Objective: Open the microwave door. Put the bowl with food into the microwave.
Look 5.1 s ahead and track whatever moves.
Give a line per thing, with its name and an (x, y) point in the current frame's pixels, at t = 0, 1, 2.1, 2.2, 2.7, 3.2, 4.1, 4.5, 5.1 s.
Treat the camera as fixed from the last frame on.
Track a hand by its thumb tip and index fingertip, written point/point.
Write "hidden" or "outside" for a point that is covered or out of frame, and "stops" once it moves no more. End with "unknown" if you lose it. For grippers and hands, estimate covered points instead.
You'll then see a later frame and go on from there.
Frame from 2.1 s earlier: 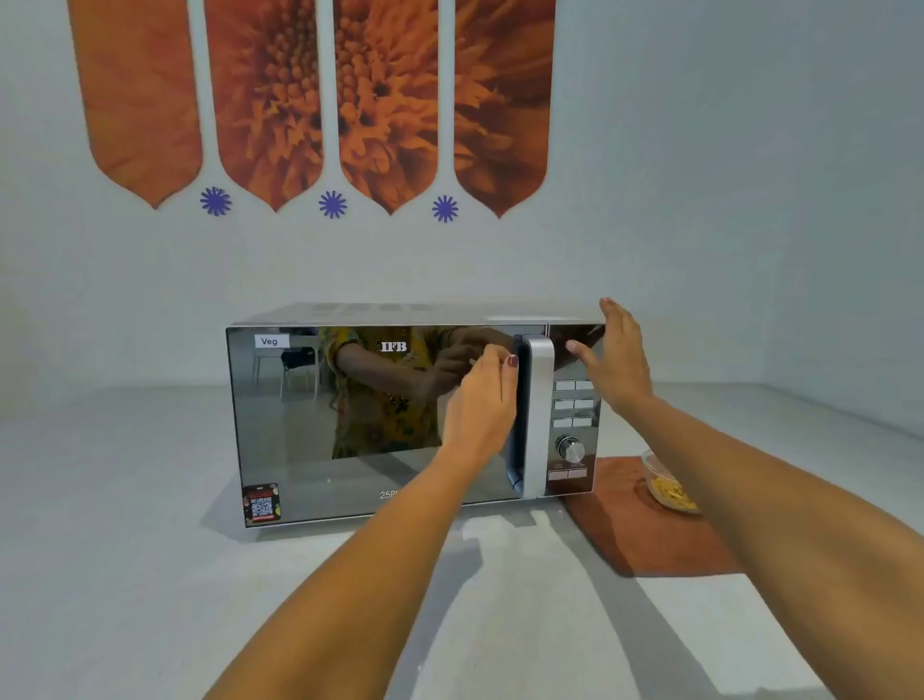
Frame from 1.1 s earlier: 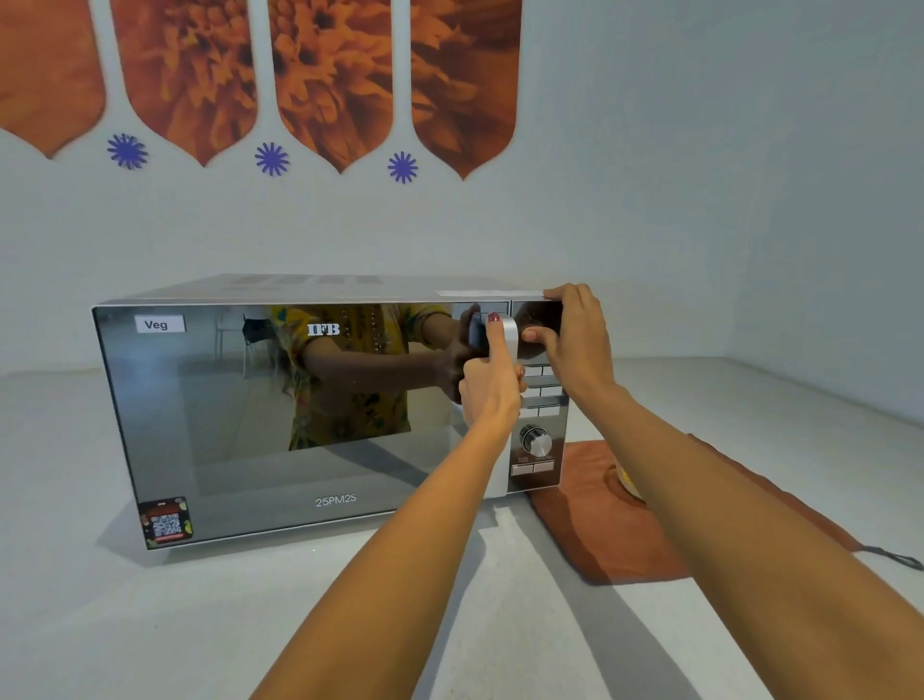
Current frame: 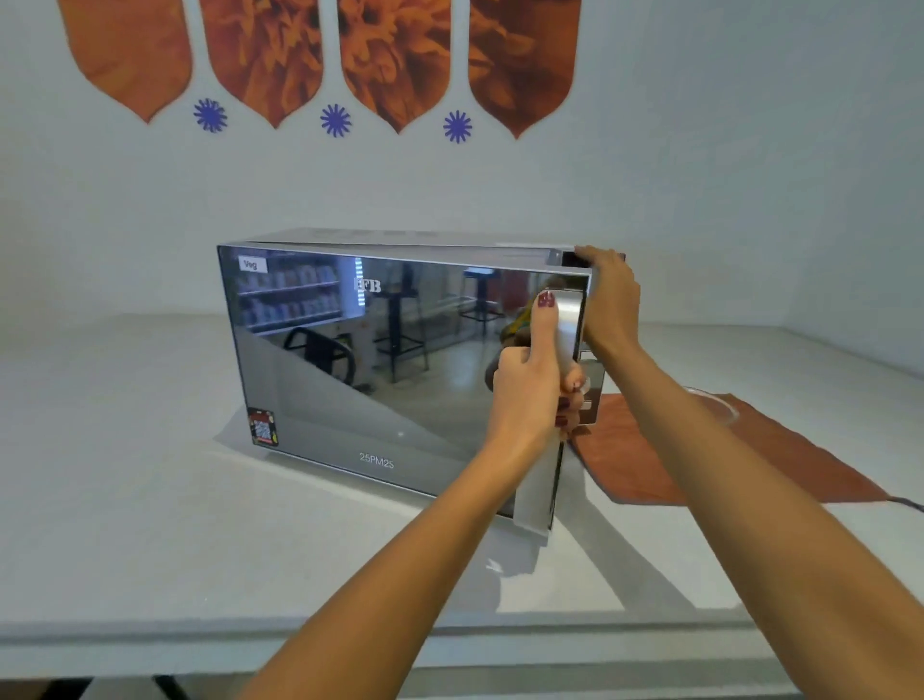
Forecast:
mirrored microwave door: (390, 375) (172, 472) (182, 395) stops
glass bowl with yellow food: (710, 406) (710, 406) (710, 406) (710, 406) (710, 406) (710, 406) (693, 409) (697, 411) (532, 395)
left hand: (557, 295)/(567, 386) outside (38, 531)/(105, 482) (167, 514)/(221, 477) (563, 490)/(567, 439) (646, 432)/(628, 404) (676, 440)/(652, 393) (674, 437)/(654, 387) (503, 418)/(489, 362)
right hand: (575, 273)/(579, 251) (37, 362)/(7, 289) (214, 390)/(194, 333) (298, 391)/(280, 349) (673, 421)/(661, 393) (716, 439)/(746, 402) (684, 448)/(719, 405) (682, 447)/(735, 401) (520, 440)/(561, 373)

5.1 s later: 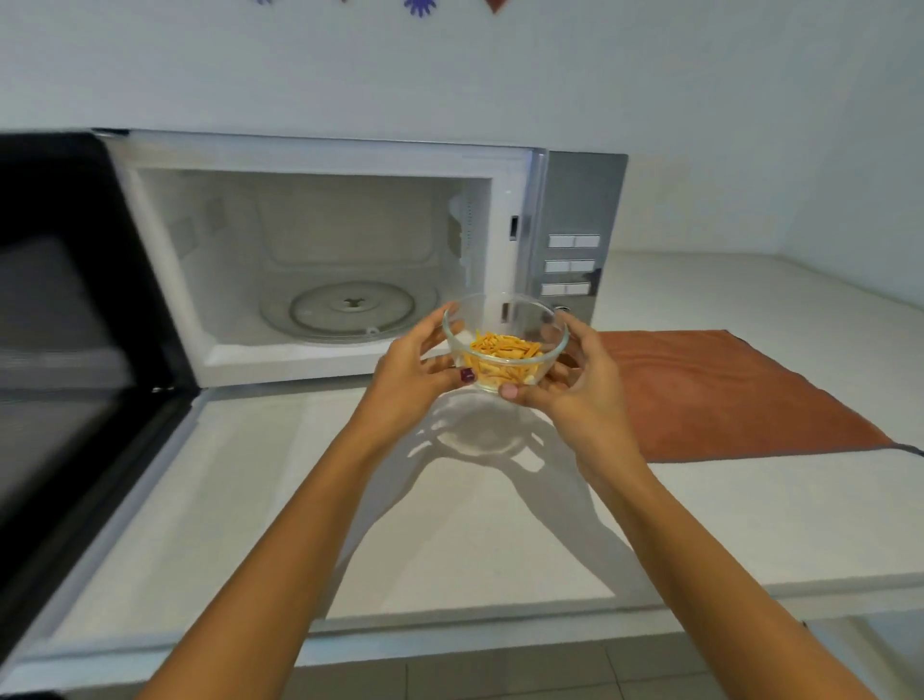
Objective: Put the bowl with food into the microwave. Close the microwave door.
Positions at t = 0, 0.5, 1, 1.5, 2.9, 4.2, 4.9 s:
glass bowl with yellow food: (504, 343) (365, 288) (344, 272) (343, 278) stops
left hand: (470, 368)/(453, 298) (344, 305)/(333, 267) (319, 276)/(318, 257) (330, 289)/(321, 265) (283, 250)/(309, 271) (184, 217)/(240, 209) unknown
right hand: (491, 395)/(542, 311) (365, 312)/(407, 261) (342, 286)/(371, 261) (339, 295)/(374, 263) (393, 244)/(385, 259) (357, 194)/(332, 191) unknown

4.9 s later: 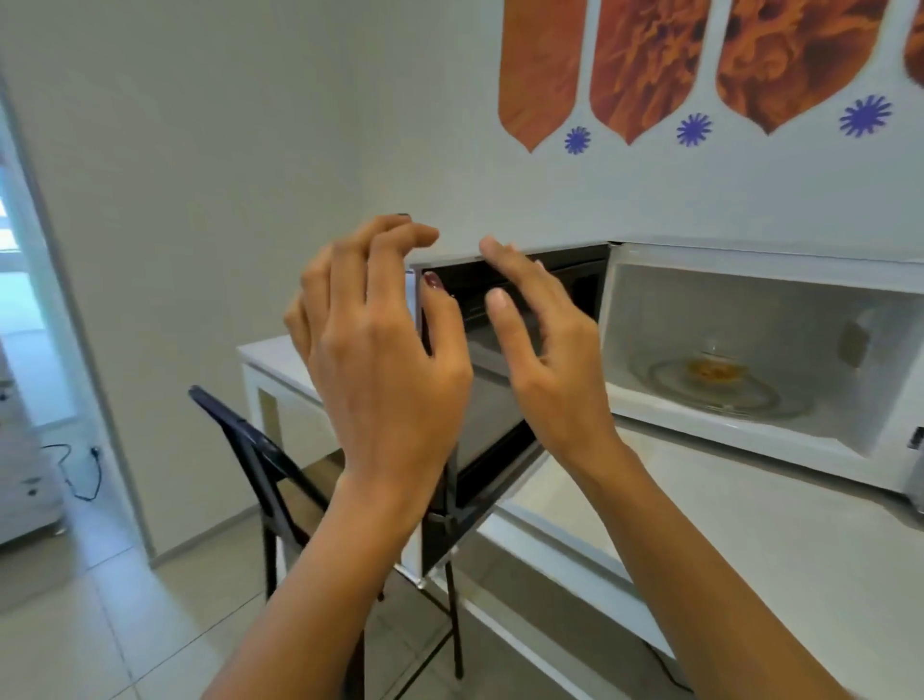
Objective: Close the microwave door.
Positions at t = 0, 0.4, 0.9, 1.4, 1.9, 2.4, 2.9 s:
mirrored microwave door: (498, 390) (532, 400) (707, 423) (727, 376) (734, 357) (717, 356) (716, 355)
left hand: (430, 281)/(432, 236) (469, 251)/(494, 258) (805, 283)/(891, 289) outside outside (909, 299)/outside (899, 303)/outside
right hand: (499, 293)/(498, 241) (560, 280)/(538, 260) outside outside outside outside/(923, 413) outside/(920, 410)

